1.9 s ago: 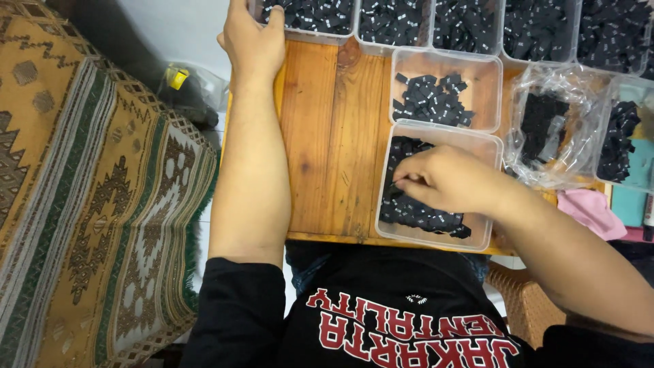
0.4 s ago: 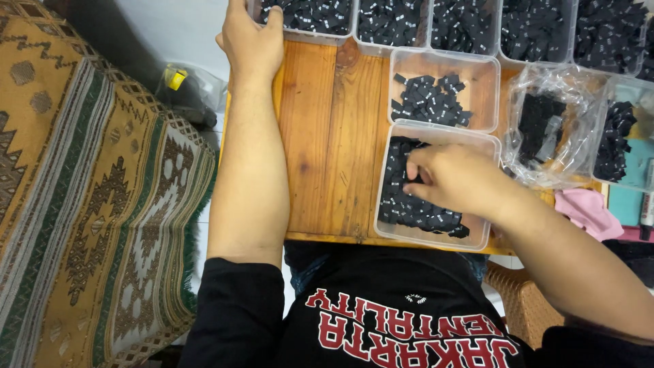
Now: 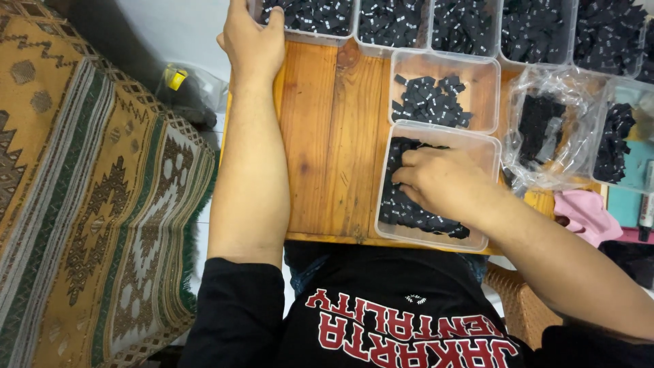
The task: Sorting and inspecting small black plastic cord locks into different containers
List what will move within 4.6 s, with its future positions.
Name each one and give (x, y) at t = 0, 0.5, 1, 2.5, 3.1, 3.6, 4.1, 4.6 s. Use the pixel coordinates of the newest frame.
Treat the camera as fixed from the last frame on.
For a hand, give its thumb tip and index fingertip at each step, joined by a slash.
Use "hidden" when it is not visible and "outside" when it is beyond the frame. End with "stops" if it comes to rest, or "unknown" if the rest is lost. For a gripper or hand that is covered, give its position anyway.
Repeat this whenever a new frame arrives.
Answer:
small black piece with white print: hidden (418, 156) (450, 112) hidden hidden hidden hidden hidden
small black piece with white print: hidden hidden hidden hidden (408, 177) (446, 96) (452, 96) hidden
left hand: (276, 12)/(267, 4) (276, 13)/outside (276, 13)/outside (276, 10)/(266, 5) (275, 9)/outside (441, 100)/(446, 82) (443, 109)/(452, 84) (431, 100)/(442, 83)
right hand: (405, 189)/(400, 182) (424, 159)/(413, 159) (452, 115)/(444, 116) (404, 195)/(392, 182) (417, 185)/(410, 177) (470, 148)/(459, 105) (458, 133)/(459, 99) (429, 172)/(425, 163)

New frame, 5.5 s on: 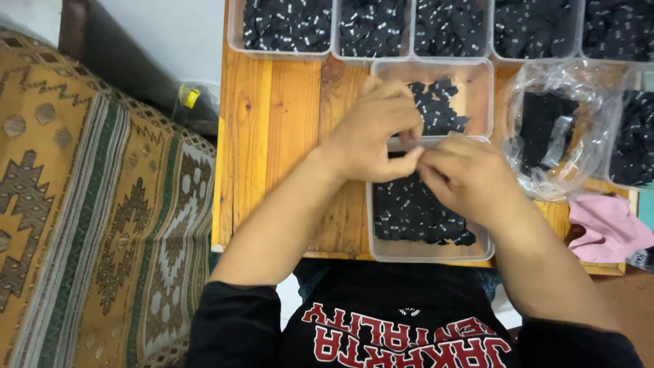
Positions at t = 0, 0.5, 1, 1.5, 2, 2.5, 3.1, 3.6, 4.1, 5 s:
small black piece with white print: (420, 150) (425, 122) hidden hidden hidden hidden hidden hidden hidden hidden
small black piece with white print: hidden hidden hidden hidden hidden (403, 178) (420, 151) (419, 146) (425, 142) hidden
left hand: (424, 152)/(411, 142) (422, 120)/(419, 120) (414, 113)/(423, 97) (425, 140)/(414, 137) (416, 117)/(401, 126) (418, 113)/(401, 121) (420, 152)/(405, 147) (416, 129)/(405, 134) (421, 151)/(408, 152) (419, 147)/(398, 146)
right hand: (418, 164)/(419, 167) (430, 143)/(437, 142) (408, 187)/(397, 186) (442, 135)/(437, 135) (422, 159)/(420, 152) (413, 185)/(414, 180) (426, 158)/(425, 150) (426, 153)/(425, 150) (437, 141)/(429, 142) (413, 183)/(424, 171)

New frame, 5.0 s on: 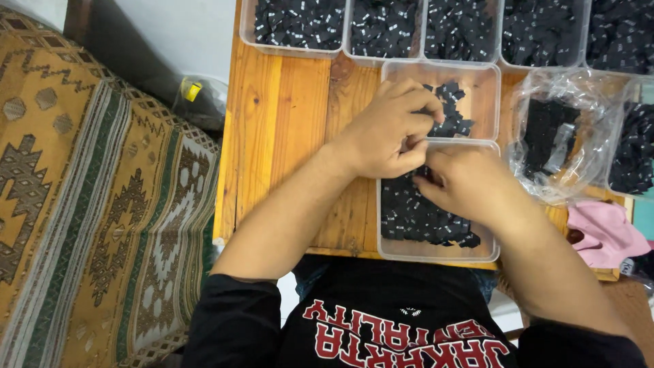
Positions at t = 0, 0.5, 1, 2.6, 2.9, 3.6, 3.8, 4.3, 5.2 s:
small black piece with white print: hidden hidden hidden hidden (446, 173) (449, 132) (452, 134) (464, 121) hidden
left hand: (427, 148)/(407, 146) (417, 141)/(436, 136) (420, 140)/(435, 138) (420, 181)/(410, 187) (441, 172)/(433, 173) (437, 137)/(447, 133) (439, 133)/(450, 130) (444, 126)/(463, 125) (429, 110)/(443, 98)
right hand: (418, 183)/(429, 172) (448, 205)/(402, 204) (444, 205)/(404, 178) unknown

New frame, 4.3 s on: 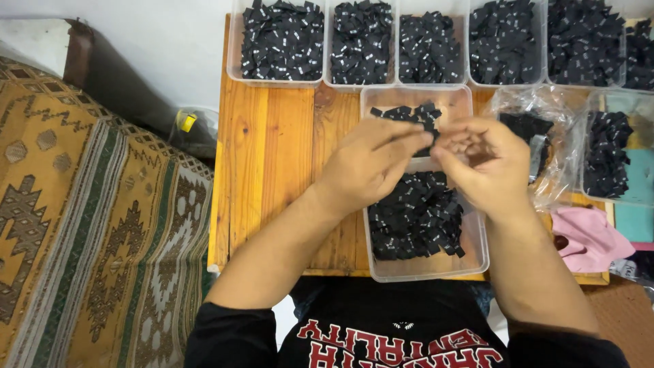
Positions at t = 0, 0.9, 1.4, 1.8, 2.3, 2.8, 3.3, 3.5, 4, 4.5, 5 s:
small black piece with white print: hidden hidden (405, 195) (412, 175) (403, 175) (406, 166) hidden hidden hidden hidden hidden
left hand: (414, 145)/(431, 144) (402, 131)/(414, 119) (402, 132)/(415, 127) (412, 168)/(408, 162) (404, 173)/(407, 175) (402, 159)/(404, 175) (400, 154)/(417, 150) (418, 170)/(415, 173) (413, 174)/(413, 177) (418, 182)/(413, 183) (424, 183)/(437, 181)
right hand: (435, 151)/(447, 128) (417, 176)/(415, 171) (406, 202)/(417, 197) (414, 179)/(416, 177) (416, 177)/(416, 176) (421, 174)/(435, 184) (423, 175)/(433, 177) (424, 172)/(445, 187) (425, 214)/(441, 205) (438, 177)/(449, 187) (442, 177)/(436, 185)

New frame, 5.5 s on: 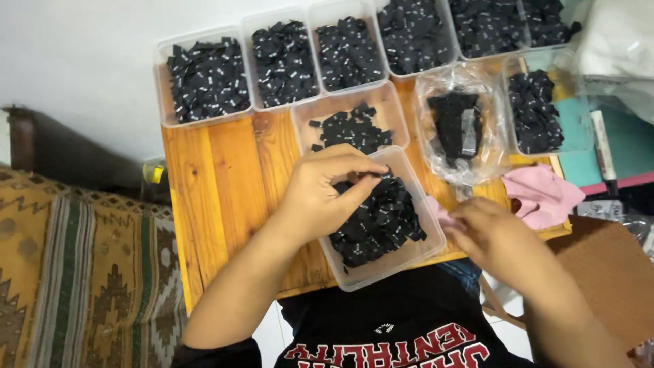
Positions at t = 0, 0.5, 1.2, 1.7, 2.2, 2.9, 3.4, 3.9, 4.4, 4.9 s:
pink-handled thread snips: (438, 211) (470, 212) (497, 201) (497, 200) (501, 197) (501, 196) (502, 196) (502, 196) (496, 196) (494, 195)
small black piece with white print: (388, 171) (432, 160) (485, 172) (491, 173) (492, 170) (492, 168) (492, 170) (495, 173) (493, 175) (490, 175)
left hand: (377, 174)/(386, 172) (430, 167)/(432, 163) (481, 173)/(485, 176) (487, 176)/(487, 178) (488, 172)/(491, 168) (488, 171)/(490, 166) (487, 173)/(489, 170) (492, 177)/(495, 173) (489, 180)/(492, 176) (486, 178)/(490, 174)
right hand: (446, 232)/(448, 222) (478, 236)/(471, 199) (494, 210)/(492, 187) (495, 208)/(481, 193) (494, 196)/(485, 190) (498, 193)/(486, 195) (495, 192)/(484, 189) (494, 192)/(482, 189) (492, 194)/(480, 192) (488, 191)/(478, 193)

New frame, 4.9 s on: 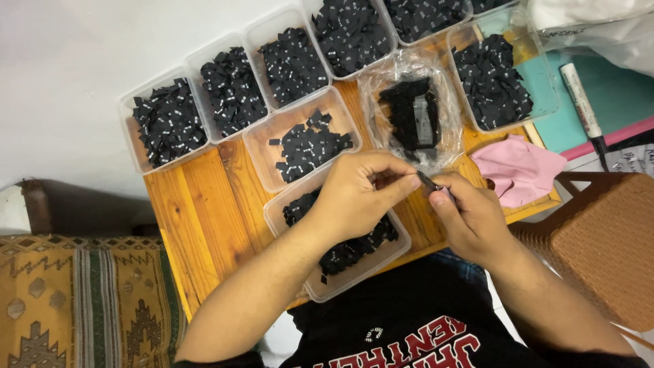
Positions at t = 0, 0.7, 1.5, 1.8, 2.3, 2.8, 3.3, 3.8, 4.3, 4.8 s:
pink-handled thread snips: (440, 190) (438, 183) (428, 215) (419, 210) stops
small black piece with white print: (420, 175) (420, 167) (346, 159) (296, 130) hidden hidden hidden hidden hidden hidden
left hand: (417, 179)/(421, 174) (417, 168)/(420, 163) (340, 169)/(344, 144) (294, 152)/(298, 125) (309, 217)/(320, 219) (313, 222)/(320, 228) (311, 221)/(314, 229) (311, 220)/(315, 230) (312, 211)/(314, 217) (288, 164)/(287, 156)
right hand: (434, 187)/(426, 190) (436, 179)/(426, 186) (421, 217)/(429, 199) (414, 219)/(417, 194) (408, 218)/(414, 192) stops

